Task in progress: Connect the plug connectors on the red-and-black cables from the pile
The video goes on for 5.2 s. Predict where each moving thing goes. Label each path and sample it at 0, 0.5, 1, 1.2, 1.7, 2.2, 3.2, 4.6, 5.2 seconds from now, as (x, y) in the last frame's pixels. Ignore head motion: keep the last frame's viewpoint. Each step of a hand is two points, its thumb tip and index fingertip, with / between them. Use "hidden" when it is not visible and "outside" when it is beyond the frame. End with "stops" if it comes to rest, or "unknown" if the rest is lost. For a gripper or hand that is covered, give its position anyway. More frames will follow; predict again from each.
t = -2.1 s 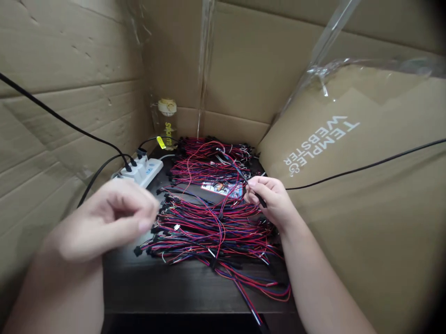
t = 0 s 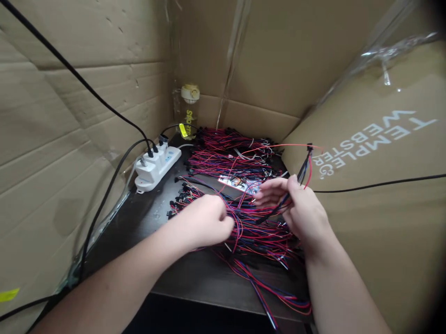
red-and-black cable harness with orange lead: (283, 200) (305, 199) (296, 190) (281, 195) (270, 190) (266, 194) (272, 196) (303, 206) (268, 213)
left hand: (225, 218)/(214, 229) (215, 210)/(222, 205) (198, 174)/(197, 172) (195, 170)/(192, 169) (197, 172)/(194, 171) (207, 180)/(210, 154) (188, 186)/(202, 179) (202, 198)/(196, 212) (223, 177)/(216, 191)
right hand: (288, 172)/(262, 188) (316, 163)/(291, 183) (309, 172)/(274, 177) (297, 175)/(260, 175) (269, 195)/(254, 182) (251, 195)/(235, 196) (267, 190)/(253, 191) (303, 189)/(280, 205) (254, 238)/(243, 247)

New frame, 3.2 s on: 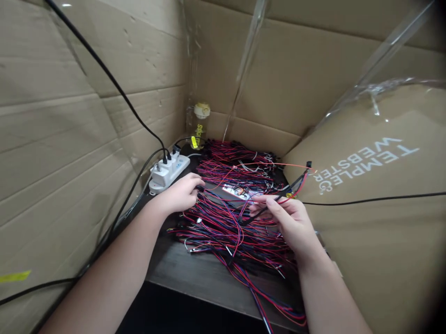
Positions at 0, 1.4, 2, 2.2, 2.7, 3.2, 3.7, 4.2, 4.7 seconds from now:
red-and-black cable harness with orange lead: (269, 203) (295, 213) (265, 217) (263, 222) (260, 221) (263, 220) (266, 214) (271, 208) (281, 208)
left hand: (196, 191)/(208, 186) (209, 201)/(202, 213) (228, 184)/(221, 196) (242, 179)/(231, 191) (262, 182)/(251, 193) (229, 180)/(226, 190) (216, 190)/(212, 198) (194, 190)/(198, 180) (173, 195)/(196, 173)
right hand: (265, 198)/(253, 198) (295, 198)/(276, 211) (251, 236)/(243, 246) (246, 243)/(240, 251) (248, 233)/(240, 242) (261, 202)/(255, 216) (266, 195)/(261, 207) (272, 186)/(268, 198) (276, 185)/(273, 198)

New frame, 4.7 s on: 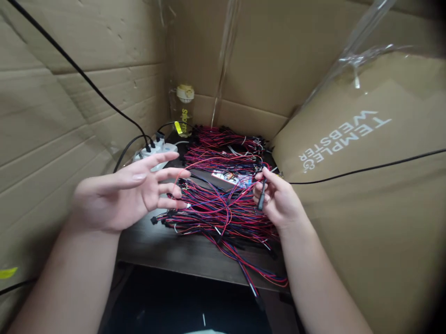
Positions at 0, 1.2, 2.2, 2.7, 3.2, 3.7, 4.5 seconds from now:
red-and-black cable harness with orange lead: (261, 186) (248, 193) (241, 198) (240, 195) (247, 205) (246, 224) (231, 210)
left hand: (148, 179)/(175, 156) (207, 186)/(200, 180) (266, 155)/(246, 171) (251, 172)/(237, 188) (247, 211)/(233, 227) (161, 224)/(162, 242) (167, 236)/(171, 218)
right hand: (258, 165)/(257, 178) (242, 197)/(234, 199) (234, 208)/(228, 229) (249, 180)/(232, 199) (259, 179)/(246, 190) (290, 165)/(285, 175) (285, 168)/(288, 173)

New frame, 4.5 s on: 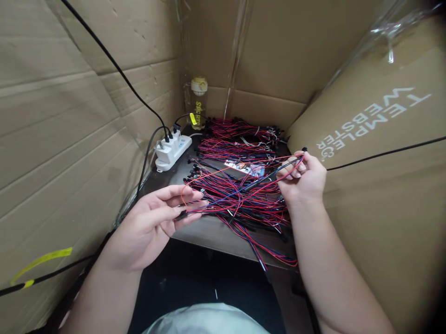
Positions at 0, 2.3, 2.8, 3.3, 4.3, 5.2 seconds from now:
red-and-black cable harness with orange lead: (244, 189) (255, 203) (262, 207) (239, 205) (164, 191) (166, 182)
right hand: (302, 153)/(303, 157) (315, 178)/(299, 176) (314, 176)/(296, 178) (294, 153)/(289, 161) (181, 146)/(185, 149) (240, 144)/(237, 150)

